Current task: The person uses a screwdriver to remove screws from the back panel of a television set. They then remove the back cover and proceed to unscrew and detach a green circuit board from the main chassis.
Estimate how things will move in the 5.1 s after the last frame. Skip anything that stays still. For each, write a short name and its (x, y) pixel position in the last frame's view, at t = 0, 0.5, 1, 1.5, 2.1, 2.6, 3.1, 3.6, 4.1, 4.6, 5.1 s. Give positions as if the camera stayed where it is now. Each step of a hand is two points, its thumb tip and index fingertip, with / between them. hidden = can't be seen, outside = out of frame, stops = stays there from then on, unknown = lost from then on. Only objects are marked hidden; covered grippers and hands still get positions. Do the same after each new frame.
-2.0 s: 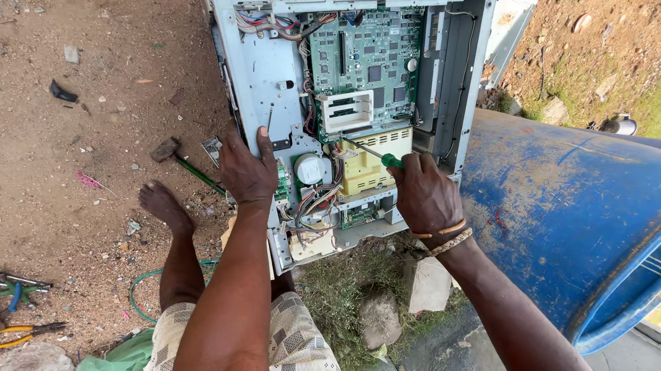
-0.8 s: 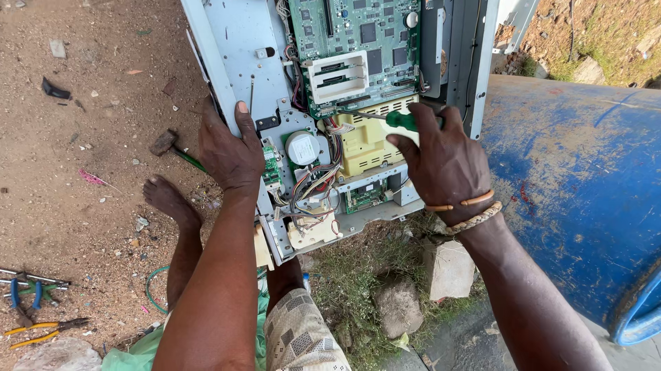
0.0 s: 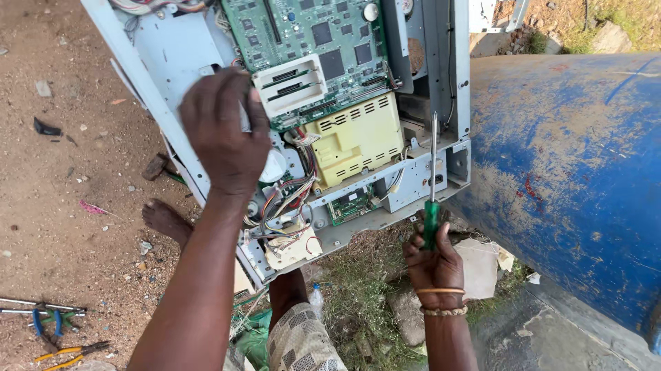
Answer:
green-handled screwdriver: (433, 196) (445, 117) (378, 65) (425, 97) (448, 131) (404, 66) (427, 60) (435, 145) (408, 156) (404, 153) (435, 127)
left hand: (243, 87)/(223, 67) (215, 120)/(187, 107) (219, 120)/(191, 109) (218, 121)/(192, 106) (224, 123)/(189, 110) (218, 126)/(198, 116) (219, 124)/(199, 116) (216, 124)/(197, 116) (211, 126)/(198, 117) (210, 126)/(198, 115) (213, 120)/(200, 114)
right hand: (447, 223)/(425, 215) (426, 130)/(436, 135) (371, 85)/(389, 77) (411, 108)/(421, 124) (430, 148)/(452, 141) (384, 83)/(413, 74) (397, 76)/(427, 80) (437, 157)/(447, 145) (406, 172)/(414, 161) (404, 168)/(412, 156) (439, 141)/(440, 125)

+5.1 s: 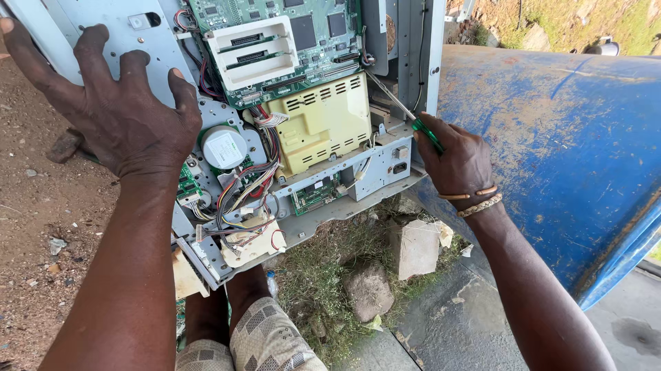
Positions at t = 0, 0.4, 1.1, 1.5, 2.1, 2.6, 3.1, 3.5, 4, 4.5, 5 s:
green-handled screwdriver: (414, 120) (406, 113) (416, 103) (430, 87) (429, 98) (430, 102) (429, 103) (427, 104) (427, 73) (420, 73) (409, 76)
left hand: (157, 97)/(139, 88) (161, 99)/(137, 86) (160, 100)/(139, 86) (153, 100)/(134, 86) (355, 82)/(332, 50) (358, 81)/(323, 49) (356, 84)/(324, 51) (357, 83)/(324, 51) (363, 76)/(335, 45) (91, 94)/(58, 81) (84, 66)/(56, 74)
right hand: (418, 134)/(419, 117) (416, 137)/(413, 110) (426, 114)/(420, 102) (439, 100)/(444, 84) (437, 110)/(439, 92) (438, 115)/(438, 95) (437, 120)/(435, 98) (437, 122)/(432, 98) (441, 85)/(432, 70) (437, 92)/(428, 70) (425, 83)/(427, 71)

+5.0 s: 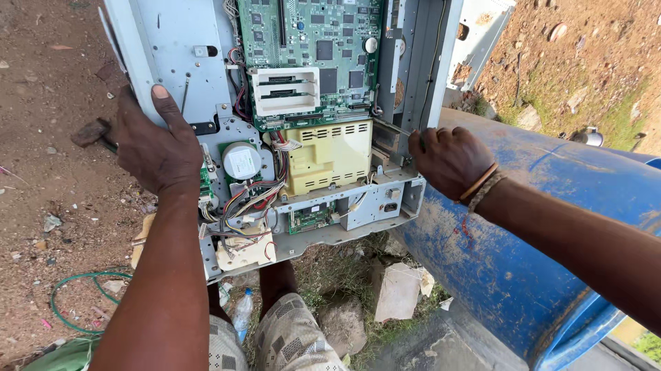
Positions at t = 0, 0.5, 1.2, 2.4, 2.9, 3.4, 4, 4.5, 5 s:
green-handled screwdriver: (407, 134) (414, 136) (391, 130) (408, 140) (412, 144) (420, 139) (421, 144) (414, 145) (482, 139)
left hand: (155, 92)/(128, 93) (154, 98)/(129, 103) (146, 102)/(117, 103) (148, 102)/(120, 102) (146, 100)/(124, 100) (145, 101)/(123, 102) (145, 100)/(122, 102) stops
right hand: (419, 142)/(422, 132) (421, 139)/(425, 125) (405, 152)/(411, 144) (422, 146)/(442, 145) (420, 160)/(429, 136) (431, 161)/(445, 140) (426, 159)/(433, 147) (384, 128)/(402, 124) (458, 135)/(457, 134)

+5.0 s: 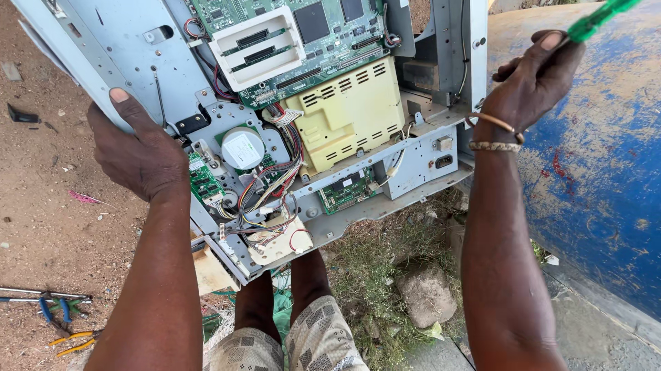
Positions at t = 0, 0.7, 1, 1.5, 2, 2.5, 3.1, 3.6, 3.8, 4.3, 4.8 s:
green-handled screwdriver: (578, 31) (485, 19) (489, 11) (480, 14) (482, 16) (485, 11) (481, 9) (480, 13) (481, 14) (480, 10) (486, 13)
large green circuit board with white plastic slot housing: (287, 16) outside outside outside outside outside outside outside outside (280, 32) (278, 56)
left hand: (115, 94)/(111, 100) (363, 64)/(354, 63) (382, 51)/(370, 53) (380, 51)/(374, 53) (381, 46)/(374, 42) (365, 57)/(361, 46) (350, 48)/(350, 35) (303, 50)/outside (268, 86)/(227, 7) (269, 123)/(242, 42) (280, 151)/(246, 87)
right hand: (535, 36)/(533, 35) (481, 30)/(471, 39) (483, 24)/(471, 38) (480, 26)/(473, 35) stops

